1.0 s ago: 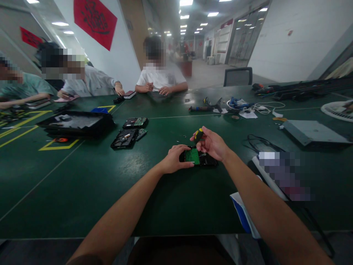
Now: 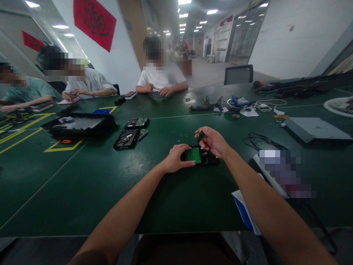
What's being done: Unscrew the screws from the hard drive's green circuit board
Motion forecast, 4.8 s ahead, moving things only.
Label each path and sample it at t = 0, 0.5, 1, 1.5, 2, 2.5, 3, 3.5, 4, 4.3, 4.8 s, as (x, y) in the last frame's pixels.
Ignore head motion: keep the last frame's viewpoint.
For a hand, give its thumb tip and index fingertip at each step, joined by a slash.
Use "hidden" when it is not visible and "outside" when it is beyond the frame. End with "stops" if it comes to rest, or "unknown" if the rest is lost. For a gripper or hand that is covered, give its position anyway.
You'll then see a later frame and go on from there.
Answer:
black and yellow screwdriver: (200, 136) (200, 135) (216, 128) (222, 127) (221, 134) (220, 134) stops
left hand: (195, 165)/(193, 148) (195, 165)/(193, 148) (195, 164)/(193, 147) (196, 163)/(194, 145) (189, 150)/(190, 142) (183, 134)/(184, 133) (185, 134)/(184, 136) (184, 133)/(184, 134) (183, 134)/(183, 135) (182, 133)/(182, 135) (184, 145)/(185, 144)
right hand: (203, 128)/(198, 132) (193, 137)/(194, 134) (209, 126)/(211, 127) (215, 123)/(219, 121) (216, 124)/(216, 128) unknown

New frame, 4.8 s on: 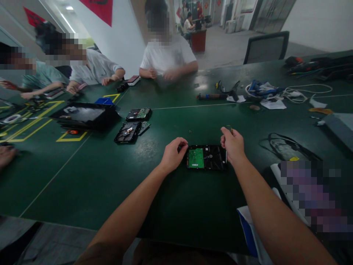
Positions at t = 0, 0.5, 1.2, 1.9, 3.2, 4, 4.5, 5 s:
left hand: (186, 145)/(188, 144) (188, 148)/(190, 150) (188, 149)/(190, 149) (190, 149)/(191, 150) (189, 149)/(194, 149) (187, 149)/(193, 150) (186, 150)/(193, 151) (184, 149)/(188, 148)

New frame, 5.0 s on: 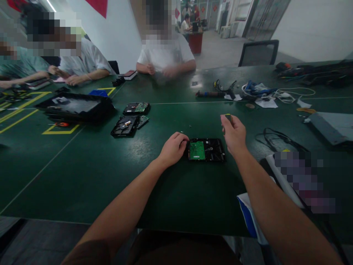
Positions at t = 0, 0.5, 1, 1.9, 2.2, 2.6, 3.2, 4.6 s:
black and yellow screwdriver: (228, 123) (215, 124) (209, 122) (203, 126) (204, 125) (203, 127) (200, 127) (198, 127)
left hand: (185, 141)/(189, 140) (183, 143)/(187, 143) (187, 142)/(192, 137) (190, 141)/(196, 139) (190, 142)/(196, 139) (190, 142)/(196, 139) (202, 126)/(206, 113) (200, 124)/(205, 117)
right hand: (222, 117)/(222, 119) (210, 122)/(218, 112) (205, 128)/(216, 109) (198, 132)/(203, 118) (198, 133)/(203, 117) (198, 132)/(203, 117) (197, 132)/(201, 116) (203, 149)/(209, 144)

